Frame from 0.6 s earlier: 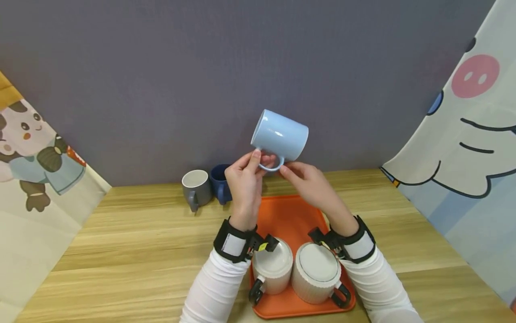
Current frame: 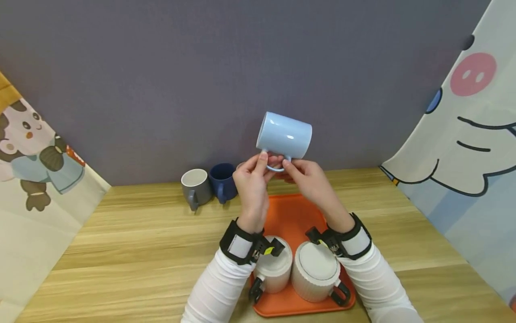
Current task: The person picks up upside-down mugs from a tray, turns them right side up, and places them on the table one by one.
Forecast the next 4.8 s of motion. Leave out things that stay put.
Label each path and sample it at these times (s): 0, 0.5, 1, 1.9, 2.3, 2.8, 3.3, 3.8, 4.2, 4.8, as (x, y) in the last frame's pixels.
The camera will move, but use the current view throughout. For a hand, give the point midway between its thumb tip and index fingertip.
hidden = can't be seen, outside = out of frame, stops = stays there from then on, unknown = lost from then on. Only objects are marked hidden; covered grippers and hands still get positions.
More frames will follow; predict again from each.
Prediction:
light blue mug: (285, 136) (286, 133) (286, 133) (282, 130) (295, 127) (298, 129) (295, 135) (289, 143) (284, 151) (280, 160)
left hand: (271, 151) (273, 150) (274, 153) (278, 155) (276, 158) (256, 158) (247, 166) (240, 173) (237, 179) (233, 192)
right hand: (283, 164) (285, 161) (288, 158) (298, 152) (309, 149) (311, 149) (306, 152) (298, 157) (291, 163) (286, 170)

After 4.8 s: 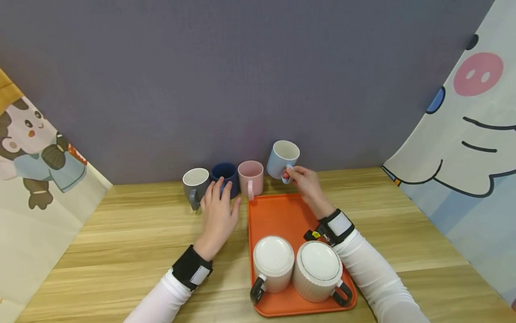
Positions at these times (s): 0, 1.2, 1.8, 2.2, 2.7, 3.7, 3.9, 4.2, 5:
light blue mug: (283, 160) (277, 173) stops
left hand: (236, 191) (211, 192) (208, 195) (209, 195) (210, 195) (231, 191) (234, 191) (237, 191) (245, 192)
right hand: (289, 170) (281, 181) (279, 183) (279, 184) (279, 184) (298, 187) (302, 193) (306, 200) (317, 218)

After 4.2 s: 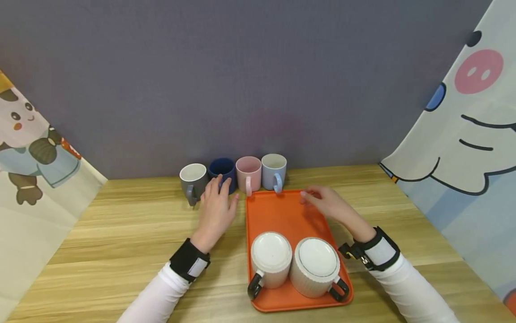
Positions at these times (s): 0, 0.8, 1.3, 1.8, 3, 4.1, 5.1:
wide white ribbed mug with black rim and handle: (315, 267) (315, 267) (315, 267) (315, 267) (315, 265) (314, 261) (309, 246)
left hand: (234, 188) (242, 189) (249, 190) (253, 188) (260, 188) (257, 186) (255, 184)
right hand: (304, 197) (315, 215) (326, 237) (335, 263) (346, 289) (344, 278) (335, 253)

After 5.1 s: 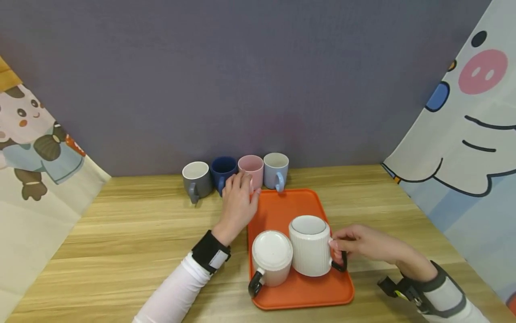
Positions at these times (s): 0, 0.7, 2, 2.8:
wide white ribbed mug with black rim and handle: (310, 246) (301, 225) (288, 188) (283, 172)
left hand: (257, 183) (256, 181) (259, 175) (263, 166)
right hand: (337, 253) (324, 232) (309, 193) (302, 177)

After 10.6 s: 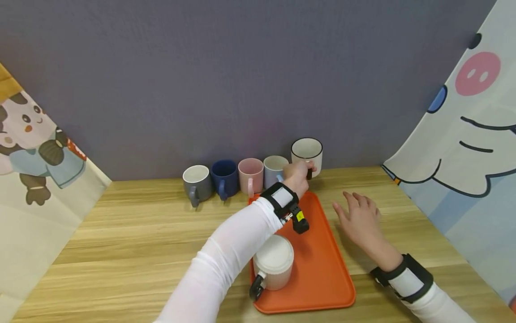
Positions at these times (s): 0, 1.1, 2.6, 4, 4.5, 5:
wide white ribbed mug with black rim and handle: (307, 157) (303, 167) (302, 170) stops
left hand: (316, 161) (312, 172) (309, 173) (276, 174) (261, 195) (255, 209)
right hand: (344, 199) (354, 205) (354, 205) (340, 199) (327, 197) (317, 198)

